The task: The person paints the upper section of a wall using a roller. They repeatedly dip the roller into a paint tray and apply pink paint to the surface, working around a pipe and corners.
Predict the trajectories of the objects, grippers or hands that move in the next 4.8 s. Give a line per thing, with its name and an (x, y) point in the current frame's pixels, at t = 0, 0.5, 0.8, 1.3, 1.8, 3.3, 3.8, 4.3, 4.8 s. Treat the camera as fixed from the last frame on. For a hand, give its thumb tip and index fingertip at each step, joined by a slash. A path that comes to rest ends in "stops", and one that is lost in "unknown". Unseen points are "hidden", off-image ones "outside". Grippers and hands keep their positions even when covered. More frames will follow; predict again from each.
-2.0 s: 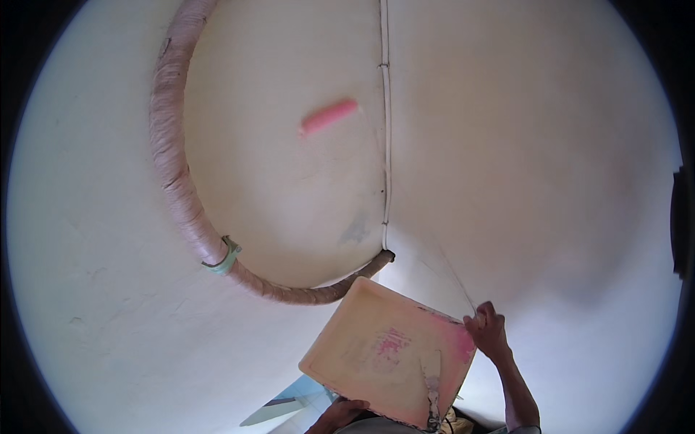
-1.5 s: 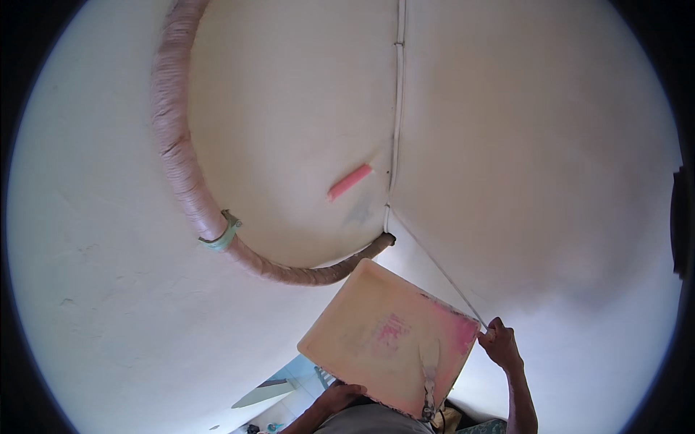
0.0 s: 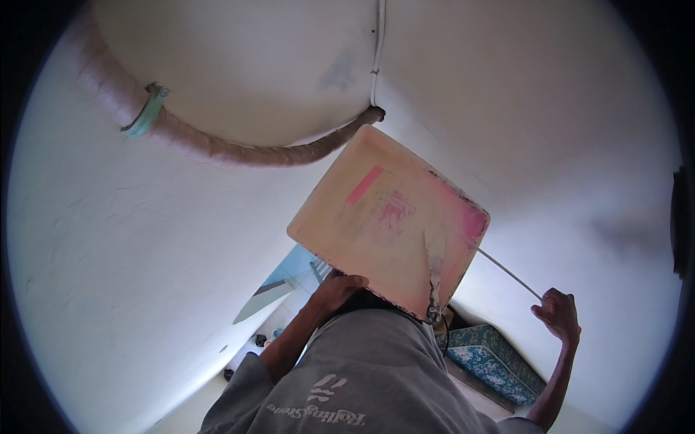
pink paint tray: (388, 221) (390, 222) (392, 219) (395, 220) (402, 218) (405, 227) stops
long-handled pink paint roller: (456, 233) (444, 243) (452, 254) (496, 282) (504, 281) (465, 150) (475, 149) (452, 166) (489, 129)
left hand: (362, 281)/(366, 264) (367, 277)/(370, 259) (364, 275)/(369, 260) (365, 272)/(370, 261) (371, 272)/(375, 261) (378, 274)/(380, 261) stops
right hand: (537, 308)/(545, 304) (524, 302)/(535, 297) (534, 313)/(545, 307) (567, 354)/(576, 349) (565, 354)/(575, 348) (525, 230)/(536, 227) (540, 230)/(551, 231) (520, 238)/(531, 238) (547, 233)/(557, 236)

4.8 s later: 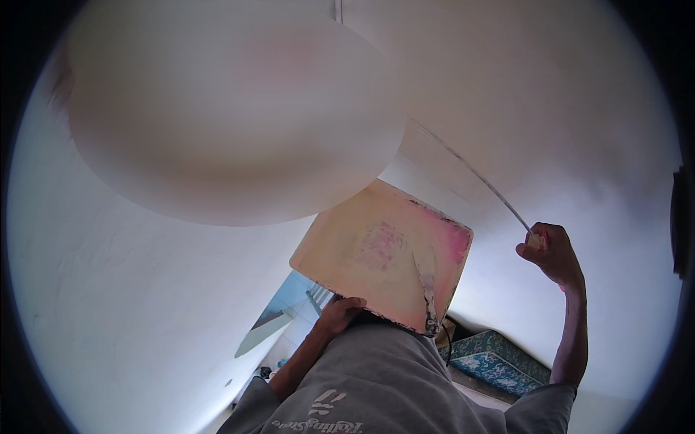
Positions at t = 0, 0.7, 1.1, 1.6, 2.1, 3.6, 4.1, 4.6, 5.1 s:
pink paint tray: (382, 255) (384, 252) (385, 251) (388, 249) (385, 248) (395, 242) stops
long-handled pink paint roller: (454, 153) (432, 170) (456, 100) (428, 170) (397, 125) (430, 243) (419, 243) (429, 250) (431, 255)
left hand: (360, 303)/(361, 289) (363, 301)/(363, 286) (364, 300)/(364, 286) (367, 299)/(368, 288) (364, 300)/(366, 289) (372, 295)/(374, 287) stops
right hand: (519, 249)/(530, 250) (504, 232)/(514, 230) (538, 220)/(547, 223) (486, 240)/(497, 239) (470, 225)/(479, 221) (470, 323)/(482, 323) (459, 329)/(474, 323) (461, 317)/(489, 299) (467, 329)/(477, 324)

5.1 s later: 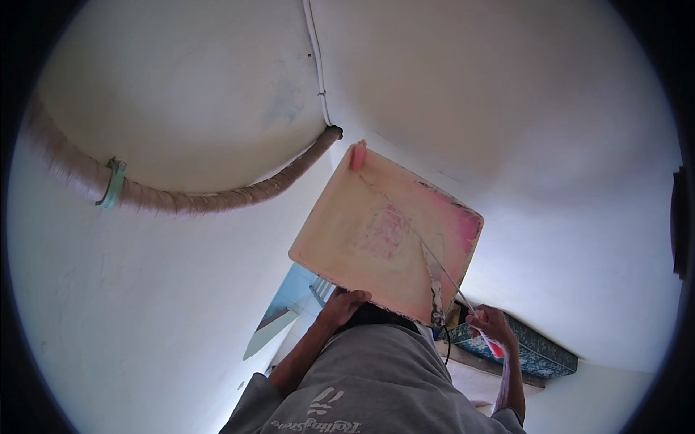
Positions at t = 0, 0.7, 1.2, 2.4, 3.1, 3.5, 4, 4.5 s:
pink paint tray: (387, 234) (385, 233) (387, 233) (404, 265) (398, 272) (402, 281) (408, 282) (414, 295)
long-handled pink paint roller: (425, 246) (442, 268) (440, 268) (439, 297) (434, 296) (437, 299) (444, 302) (442, 324)
left hand: (364, 295)/(364, 282) (361, 292)/(364, 282) (360, 294)/(361, 284) (294, 255)/(287, 239) (269, 198)/(253, 194) (273, 211)/(255, 207) (283, 226)/(262, 217) (311, 217)/(300, 203)
right hand: (465, 320)/(476, 314) (488, 338)/(507, 337) (450, 327)/(449, 312) (454, 311)/(445, 301) (458, 309)/(448, 302) (462, 310)/(453, 305) (471, 315)/(462, 310) (459, 338)/(451, 333)

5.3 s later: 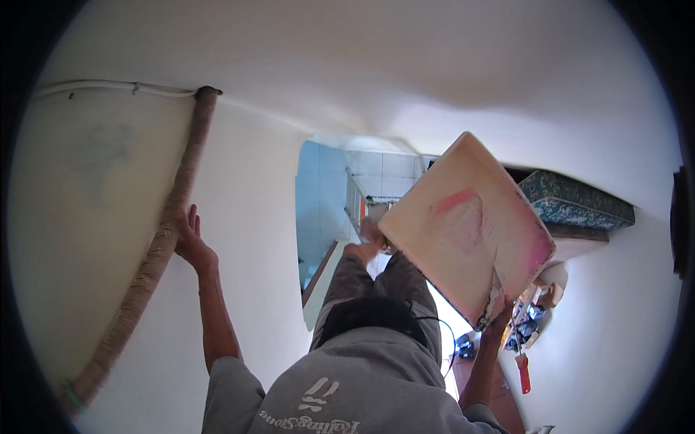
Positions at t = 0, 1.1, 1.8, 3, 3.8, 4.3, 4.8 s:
pink paint tray: (468, 228) (463, 241) (454, 247) (436, 226) (457, 236) (425, 221) (407, 206)
long-handled pink paint roller: (492, 269) (480, 288) (474, 292) (464, 278) (482, 271) (454, 241) (437, 224)
left hand: (179, 211)/(165, 213) (96, 246)/(101, 237) (112, 264)/(113, 246) (359, 255)/(376, 246) (376, 246)/(373, 230) (379, 239)/(378, 225) (367, 225)/(363, 212)
right hand: (506, 297)/(500, 285) (487, 310)/(479, 305) (481, 316)/(477, 307) (473, 299)/(470, 288) (496, 292)/(490, 287) (470, 253)/(465, 249) (451, 234)/(443, 223)

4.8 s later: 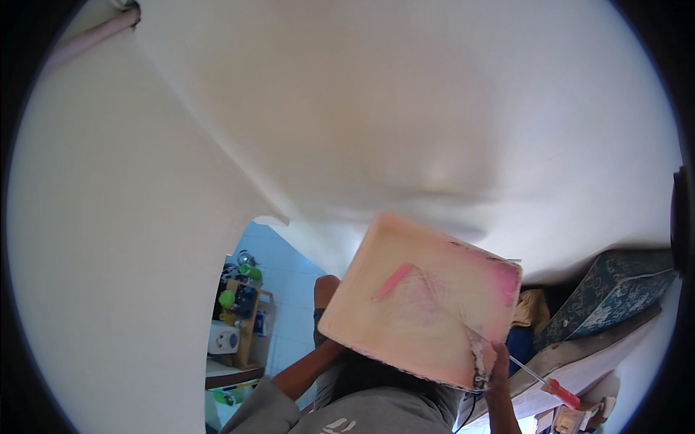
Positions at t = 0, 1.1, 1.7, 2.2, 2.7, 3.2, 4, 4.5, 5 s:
pink paint tray: (421, 302) (339, 287) (342, 286) (335, 290) (331, 296) (321, 305) stops
long-handled pink paint roller: (472, 331) (406, 301) (409, 301) (398, 275) (430, 183) (418, 163) (439, 183) (438, 135) (439, 159)
left hand: (362, 338)/(360, 320) (283, 333)/(291, 315) (284, 333)/(291, 314) (281, 337)/(289, 317) (281, 347)/(286, 324) (278, 361)/(283, 339) (279, 356)/(285, 336) (285, 350)/(289, 337) (279, 352)/(286, 333)
right hand: (496, 343)/(482, 330) (418, 298)/(405, 298) (481, 325)/(485, 309) (455, 357)/(462, 355) (432, 320)/(433, 310) (401, 308)/(409, 292) (409, 309)/(418, 299) (409, 275)/(416, 275) (419, 297)/(423, 297)

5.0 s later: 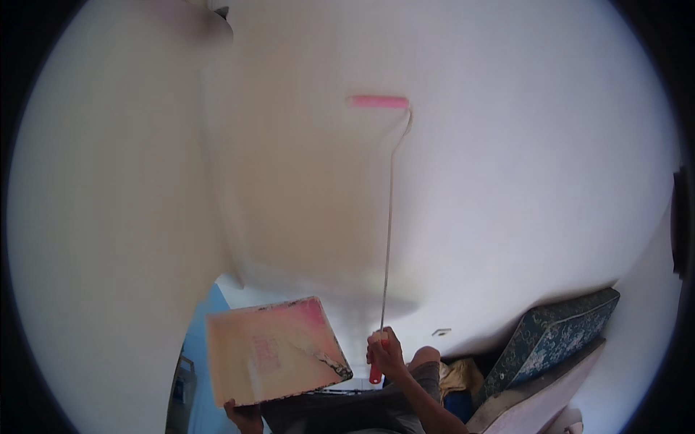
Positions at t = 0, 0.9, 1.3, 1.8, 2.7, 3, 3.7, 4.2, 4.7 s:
pink paint tray: (275, 352) (287, 340) (284, 338) (286, 339) (286, 341) (289, 339) (286, 342) (279, 353) (270, 365)
long-handled pink paint roller: (389, 228) (390, 308) (355, 337) (336, 337) (359, 348) (382, 350) (390, 284) (398, 241) (381, 246)
left hand: (230, 398)/(234, 381) (233, 366)/(239, 355) (234, 364)/(240, 352) (236, 366)/(242, 353) (233, 366)/(239, 354) (235, 368)/(240, 355) (232, 376)/(237, 363) (231, 400)/(234, 383) (236, 417)/(234, 404)
right hand: (372, 336)/(376, 337) (448, 388)/(462, 379) (436, 355)/(444, 344) (407, 337)/(412, 327) (451, 352)/(456, 338) (468, 363)/(476, 347) (423, 381)/(437, 378) (381, 335)/(390, 337) (363, 329)/(367, 329)

